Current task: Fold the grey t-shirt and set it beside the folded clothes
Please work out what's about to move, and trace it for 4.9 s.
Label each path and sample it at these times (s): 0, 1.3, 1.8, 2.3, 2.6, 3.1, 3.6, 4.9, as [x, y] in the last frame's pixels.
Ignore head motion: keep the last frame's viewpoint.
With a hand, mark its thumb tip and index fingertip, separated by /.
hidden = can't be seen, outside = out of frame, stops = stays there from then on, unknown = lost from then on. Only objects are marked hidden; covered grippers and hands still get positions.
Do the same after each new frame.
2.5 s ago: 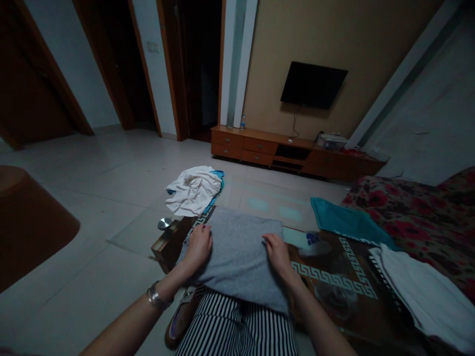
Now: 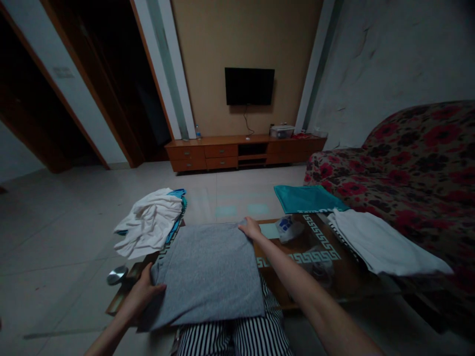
grey t-shirt: [208, 272] [249, 236] [261, 176] [242, 245] [243, 249] [245, 249] [245, 250] [244, 246]
right hand: [242, 227]/[244, 220] [279, 221]/[275, 215] [285, 203]/[275, 193] [265, 273]/[256, 265] [289, 259]/[290, 250] [271, 217]/[269, 218] [268, 211]/[268, 209] [254, 198]/[255, 196]

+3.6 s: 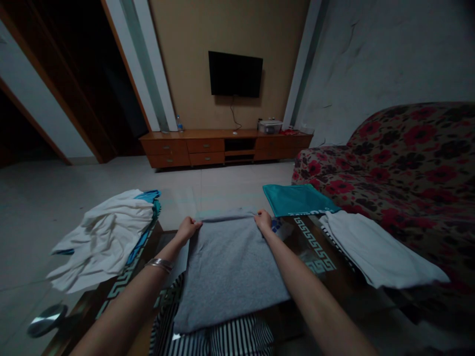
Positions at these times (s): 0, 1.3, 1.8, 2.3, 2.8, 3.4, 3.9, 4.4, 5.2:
grey t-shirt: [230, 269] [228, 264] [232, 258] [232, 258] [232, 259] [272, 288] [331, 297] [349, 308] outside
left hand: [203, 222]/[196, 224] [200, 221]/[197, 214] [207, 243]/[207, 230] [202, 317]/[208, 288] [197, 288]/[199, 275] [238, 333]/[239, 309] [291, 331]/[289, 306] [296, 340]/[295, 313] [202, 326]/[214, 302]
right hand: [256, 216]/[256, 214] [240, 202]/[242, 199] [258, 216]/[258, 210] [285, 281]/[278, 267] [272, 274]/[278, 268] [322, 293]/[324, 292] [372, 303]/[374, 305] [382, 305]/[380, 305] [321, 299]/[311, 287]

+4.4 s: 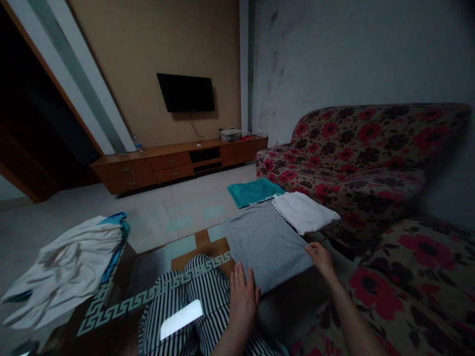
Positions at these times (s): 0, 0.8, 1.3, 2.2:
grey t-shirt: [266, 243] [231, 267] stops
crumpled white garment: [67, 269] [67, 269] [64, 274] [126, 330]
left hand: [253, 286]/[250, 269] [181, 300]/[189, 280] [55, 280]/[55, 278] outside/[158, 331]
right hand: [306, 246]/[307, 248] [270, 257]/[265, 252] unknown

